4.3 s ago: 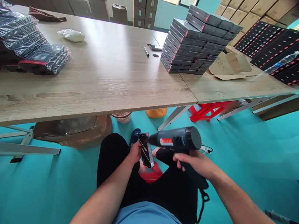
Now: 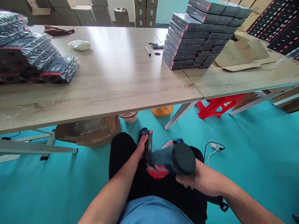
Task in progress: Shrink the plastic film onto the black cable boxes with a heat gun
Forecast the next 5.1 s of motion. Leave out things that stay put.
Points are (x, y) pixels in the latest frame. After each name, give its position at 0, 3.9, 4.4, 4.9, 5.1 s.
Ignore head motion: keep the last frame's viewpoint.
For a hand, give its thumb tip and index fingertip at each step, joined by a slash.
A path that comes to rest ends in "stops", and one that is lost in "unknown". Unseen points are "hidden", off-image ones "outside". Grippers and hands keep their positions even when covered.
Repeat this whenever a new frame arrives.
black heat gun: (175, 160) hidden hidden (216, 152) (212, 153)
black cable box in plastic film: (149, 147) (83, 108) (87, 109) (155, 148) (155, 150)
left hand: (146, 135)/(149, 135) (50, 87)/(88, 90) (56, 94)/(92, 98) (152, 136)/(160, 141) (152, 137)/(160, 141)

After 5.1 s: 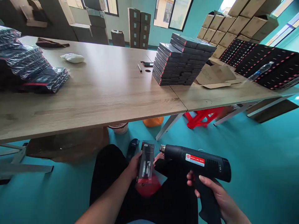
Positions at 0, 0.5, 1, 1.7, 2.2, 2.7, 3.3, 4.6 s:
black heat gun: (200, 165) (180, 153) (180, 149) (182, 150) (169, 157) (171, 168) (179, 171) (191, 179)
black cable box in plastic film: (146, 164) (144, 163) (146, 162) (145, 162) (145, 162) (144, 160) (138, 153) (139, 155)
left hand: (143, 150)/(152, 154) (142, 150)/(151, 154) (143, 150)/(150, 155) (142, 149)/(150, 153) (142, 150)/(150, 152) (139, 149)/(148, 150) (130, 146)/(139, 146) (135, 152)/(141, 146)
right hand: (199, 177)/(191, 175) (176, 160)/(173, 160) (174, 158)/(173, 160) (175, 159)/(173, 161) (168, 177)/(170, 180) (173, 186)/(177, 188) (170, 184)/(168, 188) (190, 192)/(183, 191)

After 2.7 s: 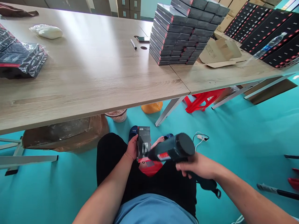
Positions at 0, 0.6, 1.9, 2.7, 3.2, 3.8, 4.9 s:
black heat gun: (173, 150) (180, 152) (192, 158) (185, 149) (183, 131) (185, 156) (195, 145)
black cable box in plastic film: (144, 144) (138, 138) (140, 140) (141, 142) (145, 148) (140, 140) (149, 139)
left hand: (139, 134)/(148, 135) (130, 132)/(138, 132) (135, 137)/(140, 132) (140, 140)/(142, 137) (142, 143)/(145, 139) (136, 138)/(139, 134) (143, 143)/(146, 138)
right hand: (175, 165)/(179, 166) (173, 163)/(170, 167) (191, 168)/(184, 168) (182, 159)/(177, 158) (180, 141)/(176, 142) (186, 169)/(181, 168) (191, 155)/(187, 154)

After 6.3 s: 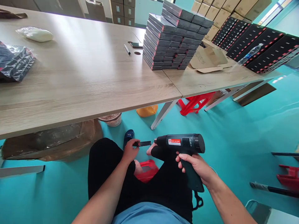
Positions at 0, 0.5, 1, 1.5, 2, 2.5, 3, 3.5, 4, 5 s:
black heat gun: (181, 144) (174, 145) (173, 146) (177, 143) (179, 143) (169, 142) (172, 142) (177, 158) (163, 148) (168, 131)
black cable box in plastic film: (142, 144) (141, 145) (138, 144) (142, 144) (143, 143) (137, 143) (137, 145) (132, 148) (133, 147) (137, 150)
left hand: (136, 148)/(140, 141) (136, 148)/(141, 142) (136, 147)/(140, 141) (136, 147)/(139, 141) (136, 147)/(140, 140) (137, 146)/(139, 140) (132, 143)/(134, 140) (126, 136)/(133, 136) (128, 136)/(137, 137) (133, 136)/(143, 140)
right hand: (177, 154)/(175, 155) (168, 159)/(166, 160) (173, 157)/(169, 157) (172, 154)/(170, 155) (172, 156)/(171, 157) (168, 156)/(165, 156) (170, 155)/(166, 154) (178, 170)/(174, 171) (165, 160)/(164, 162) (164, 146)/(165, 152)

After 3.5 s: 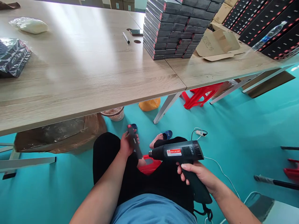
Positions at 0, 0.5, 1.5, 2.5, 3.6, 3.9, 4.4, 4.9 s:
black heat gun: (180, 153) (165, 143) (170, 125) (169, 155) (186, 148) (183, 152) (181, 153) (187, 151)
left hand: (129, 130)/(136, 130) (131, 130)/(140, 131) (135, 131)/(145, 134) (127, 132)/(132, 132) (129, 137)/(131, 132) (130, 136)/(131, 134) (129, 137)/(131, 133) (132, 137)/(133, 134)
right hand: (181, 164)/(177, 165) (167, 155)/(167, 157) (167, 141)/(167, 147) (170, 168)/(166, 168) (184, 160)/(179, 159) (180, 166)/(177, 165) (179, 168)/(175, 167) (184, 161)/(180, 162)

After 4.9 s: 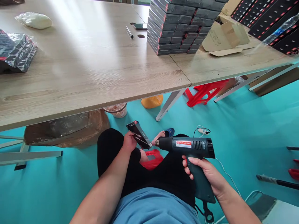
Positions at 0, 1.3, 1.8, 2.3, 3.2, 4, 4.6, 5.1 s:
black heat gun: (190, 147) (185, 143) (179, 138) (177, 134) (186, 143) (194, 145) (191, 143) hidden
black cable box in plastic film: (139, 135) (144, 134) (142, 138) (141, 142) (137, 136) (137, 135) (140, 147) (69, 126)
left hand: (135, 133)/(135, 130) (143, 136)/(141, 132) unknown
right hand: (187, 157)/(183, 158) (181, 152)/(178, 151) (176, 149)/(172, 148) (176, 148)/(172, 148) (183, 157)/(179, 157) (193, 157)/(186, 156) (187, 150)/(185, 149) unknown

